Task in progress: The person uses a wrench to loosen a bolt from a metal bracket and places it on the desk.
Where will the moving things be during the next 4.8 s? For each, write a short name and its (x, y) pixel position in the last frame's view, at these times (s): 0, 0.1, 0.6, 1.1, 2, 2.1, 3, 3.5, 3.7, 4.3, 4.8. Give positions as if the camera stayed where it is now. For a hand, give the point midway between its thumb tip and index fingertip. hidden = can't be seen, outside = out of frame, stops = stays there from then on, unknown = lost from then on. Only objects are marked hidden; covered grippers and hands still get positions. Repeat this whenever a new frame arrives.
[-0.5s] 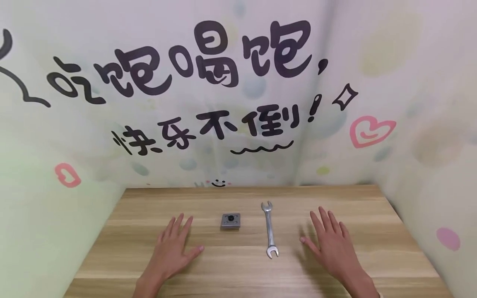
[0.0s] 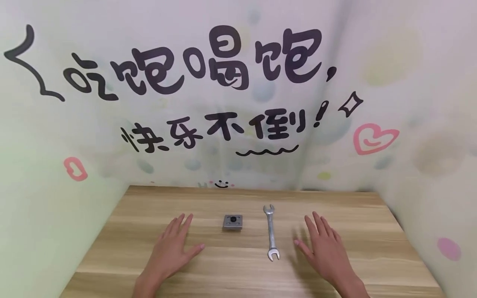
left hand: (197, 228) (198, 228) (208, 224) (223, 222) (235, 224) (235, 224) (232, 225) (236, 224) (238, 224) stops
right hand: (299, 228) (297, 228) (286, 225) (274, 227) (268, 230) (269, 229) (275, 236) (272, 224) (268, 223) (257, 230) (254, 232)

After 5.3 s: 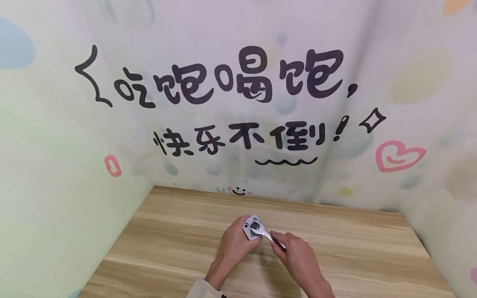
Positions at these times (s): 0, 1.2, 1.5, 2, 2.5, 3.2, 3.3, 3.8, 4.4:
square metal bracket: (253, 228) (256, 236) (256, 239) (255, 235) (253, 228) (254, 228) (254, 228) (254, 231) (256, 238)
black hex bolt: (254, 226) (256, 234) (256, 238) (255, 233) (254, 226) (256, 226) (256, 226) (254, 230) (256, 236)
left hand: (256, 228) (259, 238) (259, 240) (258, 236) (255, 228) (257, 227) (257, 228) (256, 232) (258, 238)

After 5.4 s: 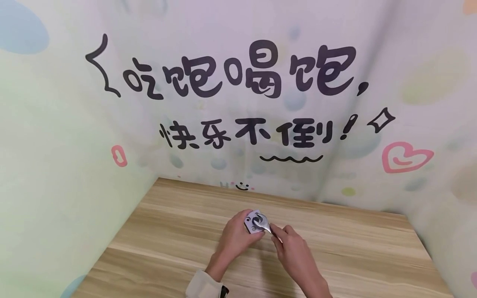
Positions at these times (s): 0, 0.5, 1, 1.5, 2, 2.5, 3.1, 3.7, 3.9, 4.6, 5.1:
silver open-ended wrench: (280, 239) (279, 241) (285, 240) (287, 234) (287, 233) (281, 240) (281, 240) (289, 235) (290, 232) (302, 229) (310, 234)
right hand: (270, 231) (268, 233) (272, 234) (274, 233) (273, 228) (269, 232) (272, 235) (276, 231) (277, 230) (292, 222) (306, 229)

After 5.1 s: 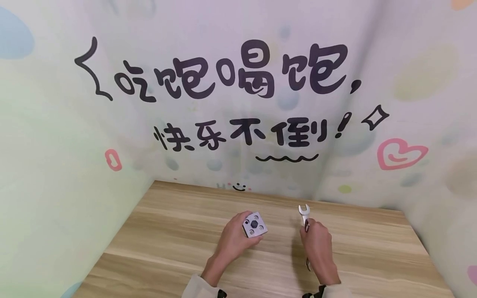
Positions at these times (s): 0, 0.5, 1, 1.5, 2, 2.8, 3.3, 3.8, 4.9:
right hand: (303, 229) (305, 235) (305, 235) (301, 231) (274, 220) (262, 226) stops

